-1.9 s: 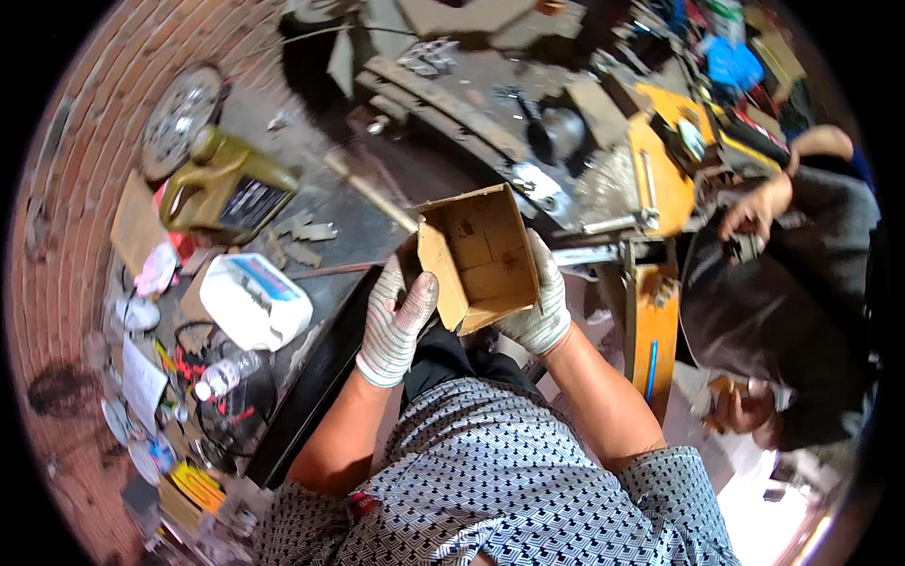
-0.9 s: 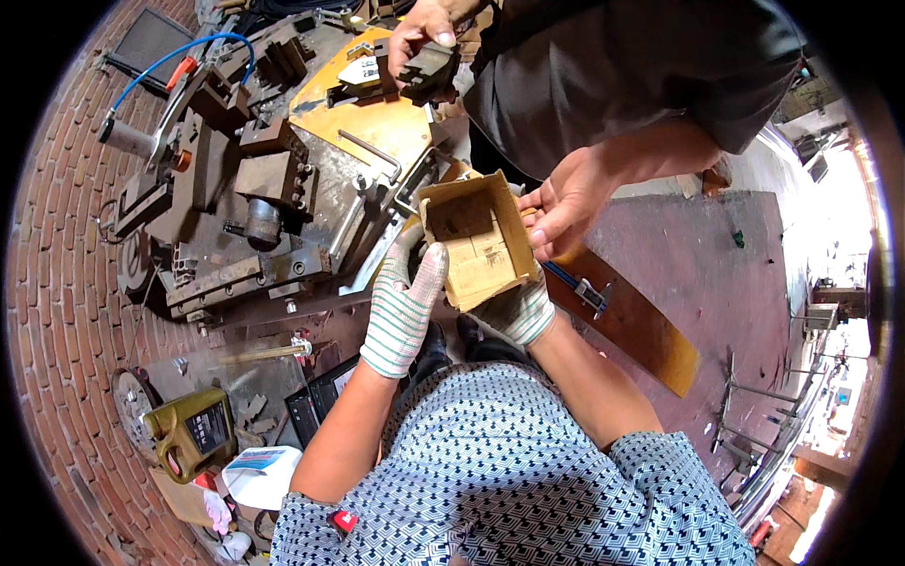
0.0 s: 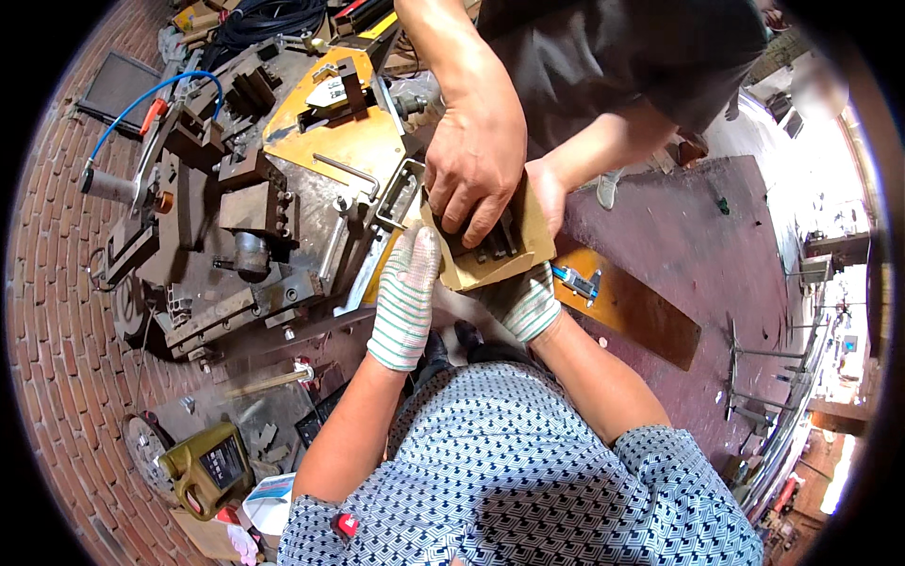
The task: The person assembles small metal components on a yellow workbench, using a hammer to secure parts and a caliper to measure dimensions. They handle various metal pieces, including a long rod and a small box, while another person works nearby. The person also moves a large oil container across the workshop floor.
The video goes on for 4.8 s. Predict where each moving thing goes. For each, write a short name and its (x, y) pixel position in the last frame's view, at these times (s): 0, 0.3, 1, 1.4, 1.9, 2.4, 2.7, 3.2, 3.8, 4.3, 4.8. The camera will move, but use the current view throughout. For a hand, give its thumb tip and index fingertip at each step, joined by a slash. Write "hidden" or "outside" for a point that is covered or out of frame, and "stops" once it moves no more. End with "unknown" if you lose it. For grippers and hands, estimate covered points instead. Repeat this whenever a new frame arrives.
small open cardboard box: (492, 248) (497, 248) (710, 113) (710, 113) (710, 113) hidden hidden hidden hidden hidden hidden
left hand: (434, 244)/(434, 226) (411, 234)/(433, 223) (397, 323)/(409, 324) (385, 345)/(390, 346) (395, 351)/(395, 350) (430, 346)/(423, 347) (471, 345)/(460, 344) (484, 360)/(471, 357) (503, 362)/(490, 360) (478, 353)/(467, 352) (418, 390)/(414, 384)
right hand: (514, 222)/(466, 204) (519, 232)/(473, 212) (605, 267)/(584, 267) (632, 302)/(632, 297) (630, 295)/(632, 294) (624, 296)/(628, 292) (620, 295)/(624, 290) (612, 295)/(618, 287) (611, 295)/(614, 287) (620, 293)/(620, 286) (626, 285)/(627, 277)

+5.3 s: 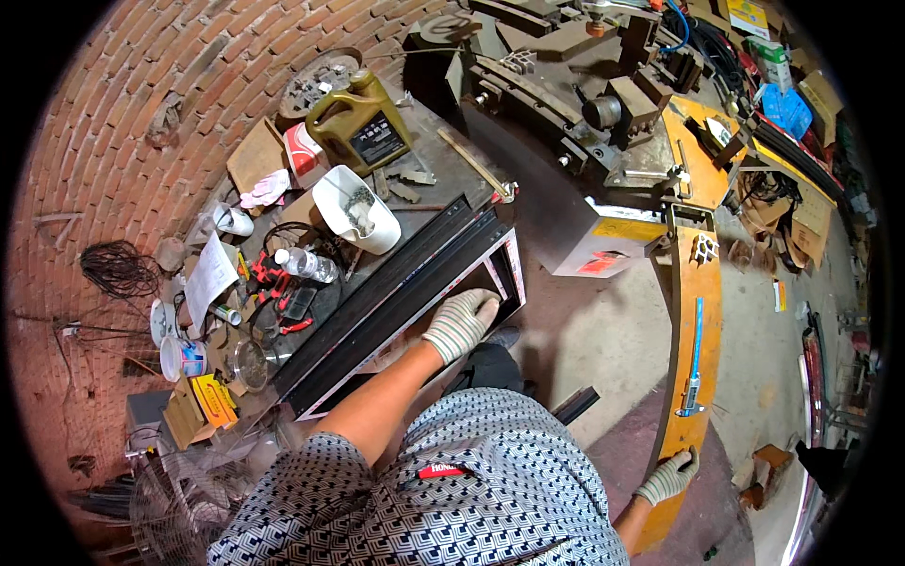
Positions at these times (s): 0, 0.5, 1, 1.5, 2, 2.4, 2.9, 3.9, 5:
long flat metal rod with end fitting: (475, 164) (475, 164) (475, 164) (475, 164) (475, 164) (473, 166) (472, 165) (469, 154) (495, 161)
left hand: (491, 303)/(493, 299) (407, 197)/(412, 199) (317, 131)/(309, 126) (326, 121)/(313, 113) (322, 120)/(317, 114) (318, 120)/(311, 115) (316, 122)/(306, 116) (313, 122)/(304, 116) (320, 118)/(318, 108)
right hand: (692, 455)/(695, 451) (725, 423)/(730, 416) (607, 322)/(604, 318) (549, 245)/(547, 253) (503, 213)/(527, 217) (497, 211)/(517, 212) (490, 216)/(511, 206) (502, 196)/(508, 195) (522, 200)/(517, 200)

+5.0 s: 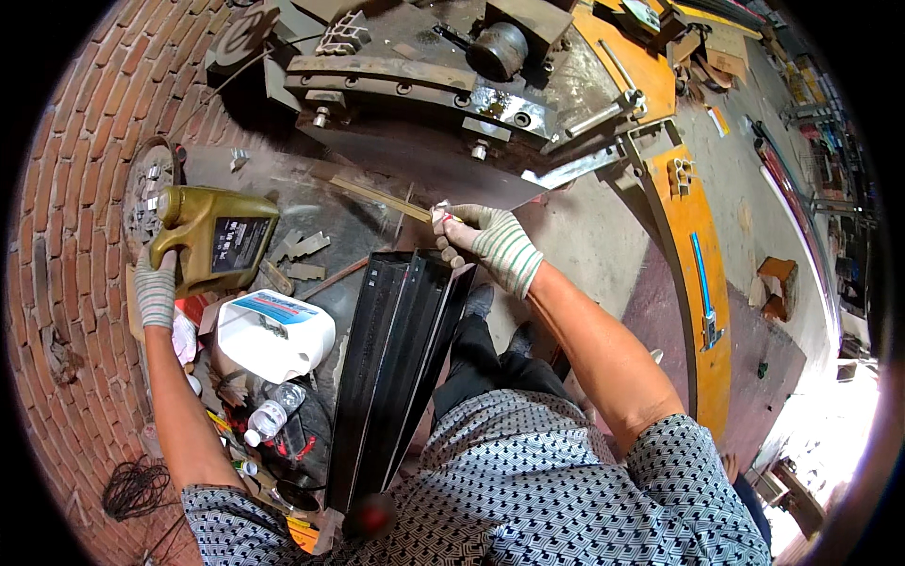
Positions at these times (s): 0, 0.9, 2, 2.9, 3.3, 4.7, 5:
olive-gold oil jug: (218, 238) (219, 236) (157, 195) (577, 310) (587, 352) (627, 393) (670, 367)
long flat metal rod with end fitting: (389, 201) (453, 220) (612, 349) (610, 476) (647, 486) (796, 362) (809, 318)
left hand: (168, 251)/(159, 239) (175, 243)/(167, 233) (85, 201)/(79, 186) (605, 317)/(608, 304) (606, 357)/(605, 352) (642, 386)/(631, 387) (698, 343)/(689, 343)
right hand: (447, 223)/(438, 218) (503, 253)/(495, 253) (599, 387)/(595, 381) (574, 494)/(574, 489) (604, 499)/(606, 495) (769, 385)/(768, 381) (786, 344)/(785, 338)

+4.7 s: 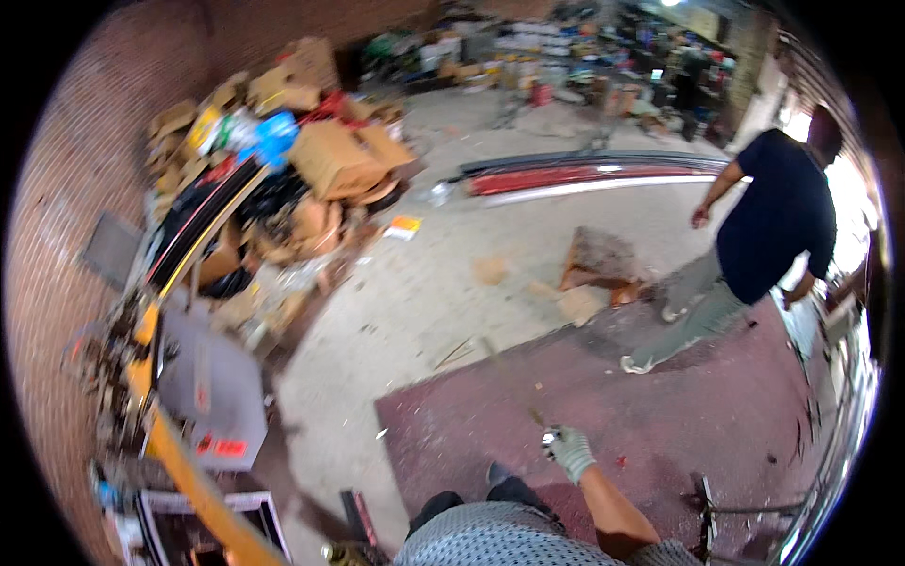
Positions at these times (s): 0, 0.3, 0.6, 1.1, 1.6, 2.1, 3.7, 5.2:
olive-gold oil jug: (344, 555) (353, 520) (364, 476) (328, 340) (292, 219) (246, 203) (276, 214) (185, 181)
long flat metal rod with end fitting: (515, 388) (494, 319) (505, 279) (464, 207) (395, 151) (363, 148) (211, 202) (286, 141)
left hand: (358, 544)/(357, 548) (376, 482)/(374, 486) (362, 467)/(360, 470) (315, 342)/(312, 350) (263, 217)/(264, 223) (219, 196)/(222, 204) (263, 213)/(269, 216) (164, 161)/(161, 171)
right hand: (548, 437)/(543, 433) (538, 360)/(533, 357) (530, 309)/(525, 306) (489, 222)/(486, 224) (424, 158)/(422, 160) (386, 148)/(385, 149) (242, 189)/(243, 192) (306, 134)/(306, 135)

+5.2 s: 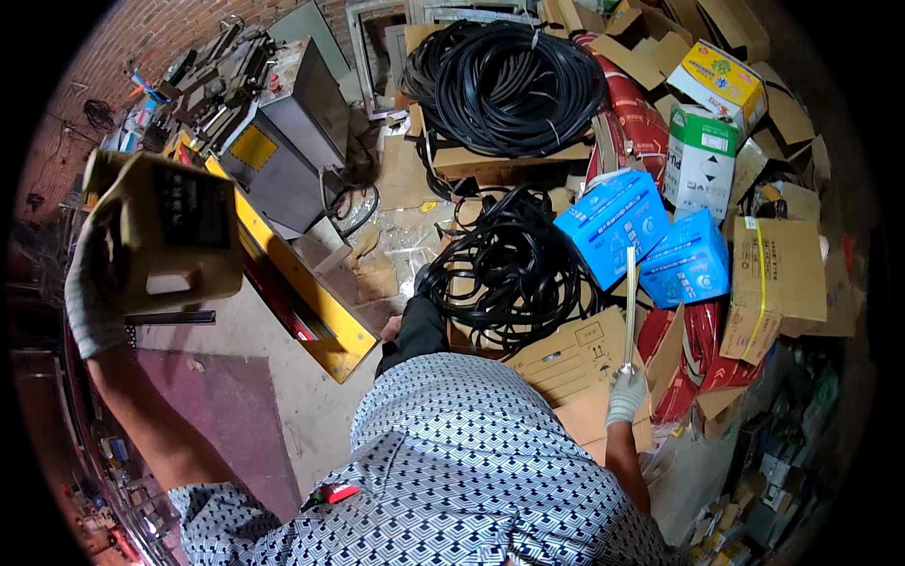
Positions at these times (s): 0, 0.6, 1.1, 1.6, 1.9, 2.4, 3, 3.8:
olive-gold oil jug: (163, 233) (242, 150) (233, 136) (236, 111) (241, 109) (238, 119) (245, 102) (254, 111)
long flat metal rod with end fitting: (631, 308) (630, 266) (578, 192) (541, 151) (514, 142) (466, 112) (464, 120) (497, 100)
left hand: (91, 226)/(102, 215) (208, 124)/(216, 132) (209, 120)/(215, 130) (215, 95)/(222, 102) (220, 91)/(224, 98) (220, 101)/(226, 108) (232, 78)/(235, 86) (234, 94)/(237, 99)
right hand: (625, 367)/(622, 365) (635, 334)/(636, 325) (606, 246)/(606, 238) (571, 194)/(572, 190) (547, 172)/(546, 172) (499, 129)/(500, 131) (502, 134)/(500, 133) (528, 117)/(529, 118)

